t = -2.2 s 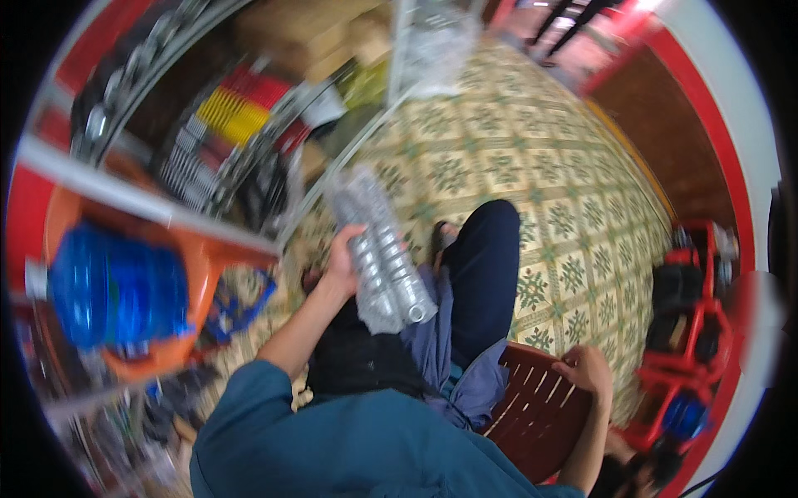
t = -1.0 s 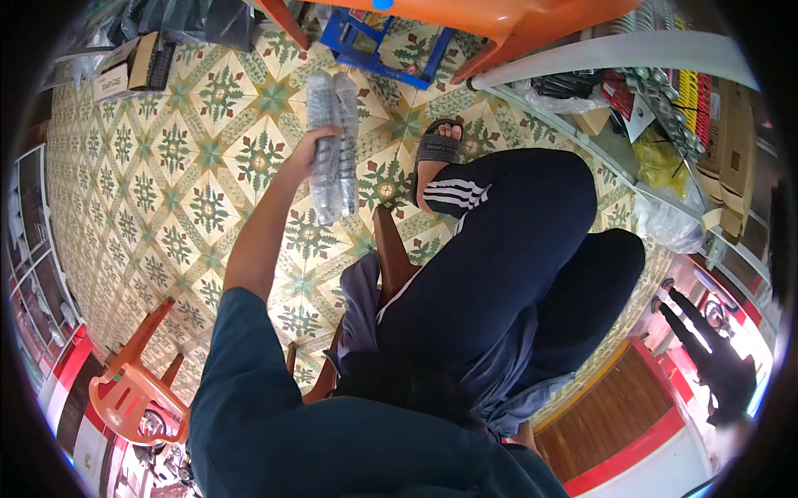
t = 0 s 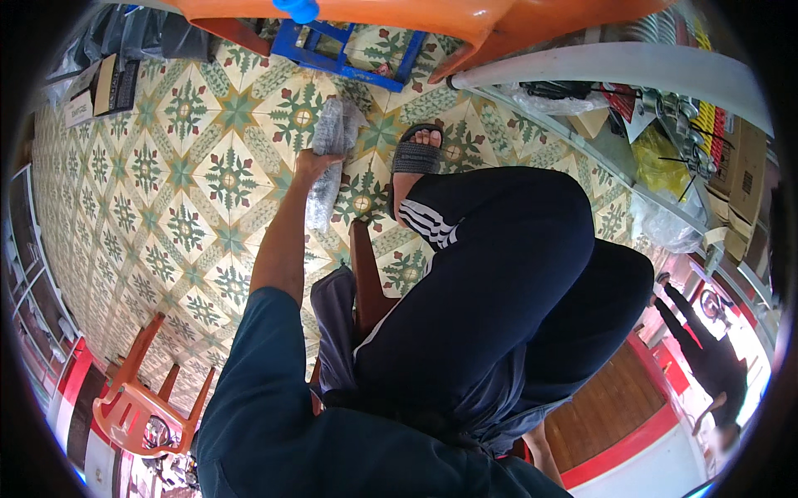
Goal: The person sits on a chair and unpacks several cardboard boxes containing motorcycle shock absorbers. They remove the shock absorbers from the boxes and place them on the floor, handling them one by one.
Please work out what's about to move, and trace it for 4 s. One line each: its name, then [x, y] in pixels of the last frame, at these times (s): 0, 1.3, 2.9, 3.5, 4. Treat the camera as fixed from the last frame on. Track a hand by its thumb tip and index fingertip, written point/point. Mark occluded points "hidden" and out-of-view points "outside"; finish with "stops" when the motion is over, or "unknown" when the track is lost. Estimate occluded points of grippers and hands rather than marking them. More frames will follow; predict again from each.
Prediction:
pair of silver shock absorbers in plastic wrap: [329, 164] [295, 158] [307, 168] stops
brown Yamaha cardboard box: hidden hidden [680, 422] [126, 416] [223, 90]
left hand: [342, 159]/[321, 156] [305, 155]/[282, 137] [587, 473]/[666, 474] [280, 398]/[169, 347] [255, 110]/[204, 112]
right hand: [509, 413]/[513, 409] [512, 381]/[513, 374] [650, 481]/[693, 476] unknown

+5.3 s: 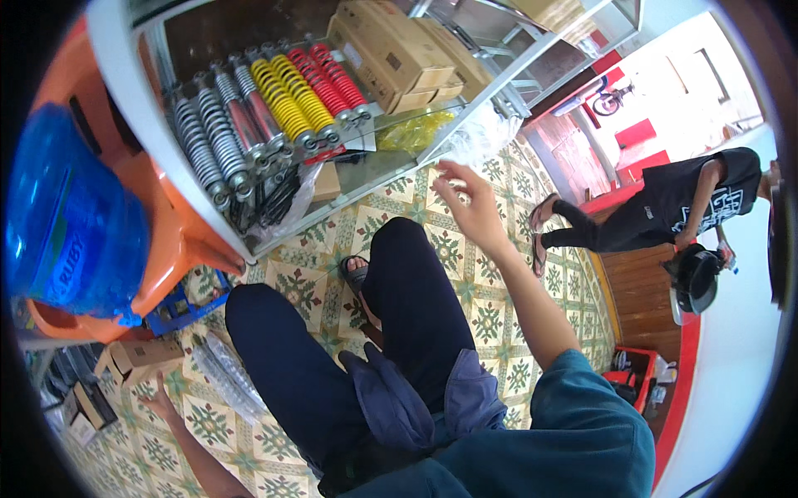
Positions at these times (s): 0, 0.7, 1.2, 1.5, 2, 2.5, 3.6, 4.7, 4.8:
long brown Yamaha cardboard box: [397, 44] [394, 38] [485, 228] [433, 321] [420, 376] [411, 368] [407, 357] [391, 347] [390, 351]
left hand: [142, 379]/[139, 382] [229, 423]/[175, 409] [375, 212]/[396, 205] [327, 306]/[350, 284] [314, 334]/[337, 309] [311, 332]/[331, 306] [304, 334]/[322, 307] [305, 329]/[282, 318] [305, 328]/[276, 319]
right hand: [437, 186]/[440, 163] [405, 67]/[454, 53] [555, 265]/[576, 223] [512, 389]/[535, 354] [512, 427]/[524, 393] [542, 386]/[559, 370] [495, 439]/[510, 363] [441, 386]/[439, 345] [440, 389]/[440, 343]

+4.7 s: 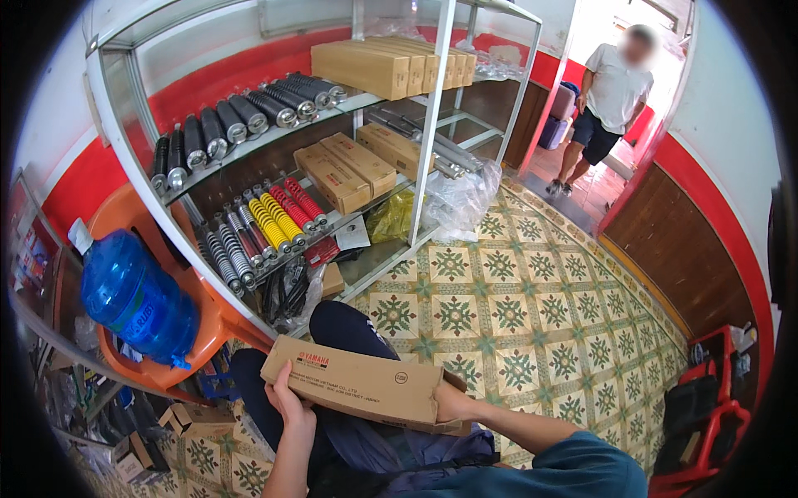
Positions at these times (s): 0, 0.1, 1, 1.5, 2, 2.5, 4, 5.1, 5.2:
long brown Yamaha cardboard box: [362, 383] [360, 386] [322, 408] [320, 410] [329, 402] [335, 399] hidden [317, 377] [311, 374]
red shock absorber in plastic bag: hidden hidden hidden hidden [438, 445] [437, 443] [310, 379] [262, 476] [265, 471]
left hand: [287, 363]/[281, 364] [284, 361]/[276, 362] [276, 380]/[276, 378] [276, 372]/[258, 377] [269, 360]/[253, 365] [265, 353]/[247, 355] [280, 404]/[290, 375] [276, 477]/[271, 476] [277, 473]/[272, 471]
right hand: [408, 414]/[404, 379] [408, 417]/[404, 378] [424, 429]/[420, 406] [429, 437]/[412, 419] [434, 452]/[428, 440] [421, 449]/[418, 451] [378, 433]/[373, 418] [372, 374]/[372, 326] [369, 373]/[368, 330]

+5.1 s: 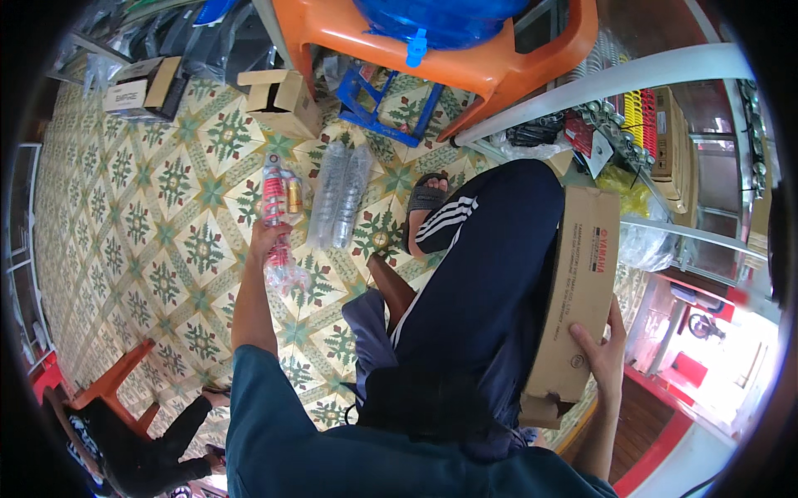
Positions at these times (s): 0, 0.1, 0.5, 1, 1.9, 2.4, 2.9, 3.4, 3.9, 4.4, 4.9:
long brown Yamaha cardboard box: [576, 299] [581, 297] [586, 296] [590, 295] [572, 254] [197, 225] [227, 101] [224, 113] [233, 117] stops
red shock absorber in plastic bag: [278, 218] [284, 213] [290, 200] [295, 200] stops
left hand: [289, 229]/[284, 222] [293, 224]/[288, 216] [296, 215]/[292, 205] [300, 215]/[295, 203] [481, 270]/[520, 256] [236, 225]/[216, 215] [255, 128]/[225, 127] [276, 150]/[238, 139] [264, 175]/[220, 165] [273, 208]/[238, 190] [352, 240]/[315, 195]
right hand: [575, 329]/[606, 293] [581, 331]/[605, 293] [597, 335]/[609, 310] [603, 334]/[608, 318] [629, 311]/[607, 267] [559, 235]/[535, 220] [603, 238]/[589, 232] [590, 233]/[578, 227] [600, 245]/[588, 239] [651, 230]/[654, 225] [648, 161]/[675, 183]

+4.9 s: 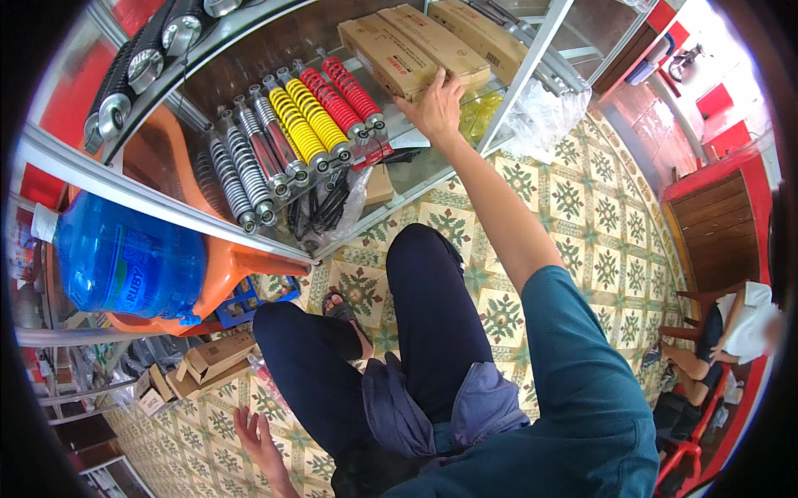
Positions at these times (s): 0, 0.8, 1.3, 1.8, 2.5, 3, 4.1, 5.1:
brown Yamaha cardboard box: [389, 57] [411, 99] [455, 163] [453, 380] [416, 413] [415, 410] [407, 393] [411, 398]
left hand: [260, 419]/[236, 409] [332, 371]/[305, 335] [442, 179]/[429, 181] [389, 319]/[414, 292] [341, 357]/[363, 331] [334, 352]/[357, 325] stops
right hand: [399, 102]/[445, 70] [409, 126]/[449, 96] [485, 191]/[504, 174] [493, 432]/[532, 345] [476, 463]/[499, 424] [488, 470]/[505, 458] [482, 423]/[476, 424] [463, 458]/[471, 442]

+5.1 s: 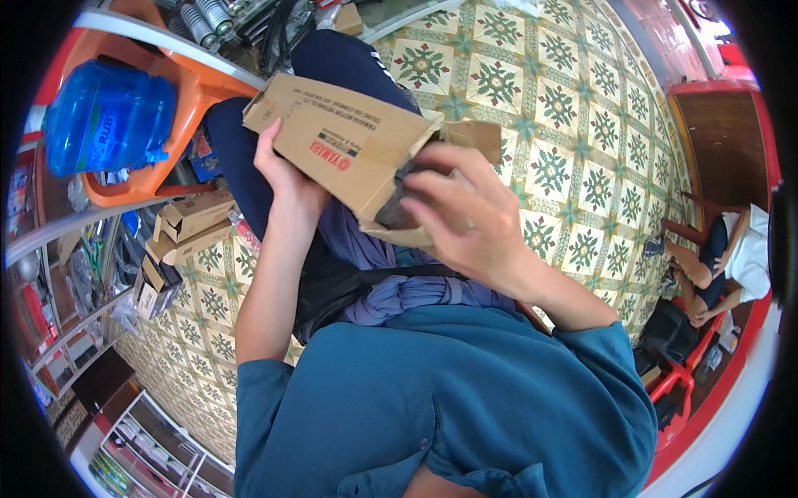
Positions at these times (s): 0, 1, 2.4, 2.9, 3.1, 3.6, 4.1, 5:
brown Yamaha cardboard box: [347, 147] [354, 144] [344, 139] [318, 128] [314, 130] [322, 122] [337, 127] [343, 119]
pair of yellow shock absorbers in plastic wrap: hidden hidden [423, 213] hidden hidden hidden [438, 201] [454, 209]
left hand: [274, 120]/[300, 104] [294, 122]/[319, 115] [288, 118]/[313, 106] [264, 113]/[281, 104] [257, 116]/[274, 104] [270, 113]/[290, 102] [282, 109]/[296, 105] [273, 80]/[293, 74]
right hand: [408, 220]/[411, 180] [401, 206]/[385, 185] [429, 242]/[415, 197] [388, 210]/[404, 159] [384, 213]/[399, 163] [399, 209]/[415, 168] [433, 236]/[451, 181] [485, 272]/[502, 201]

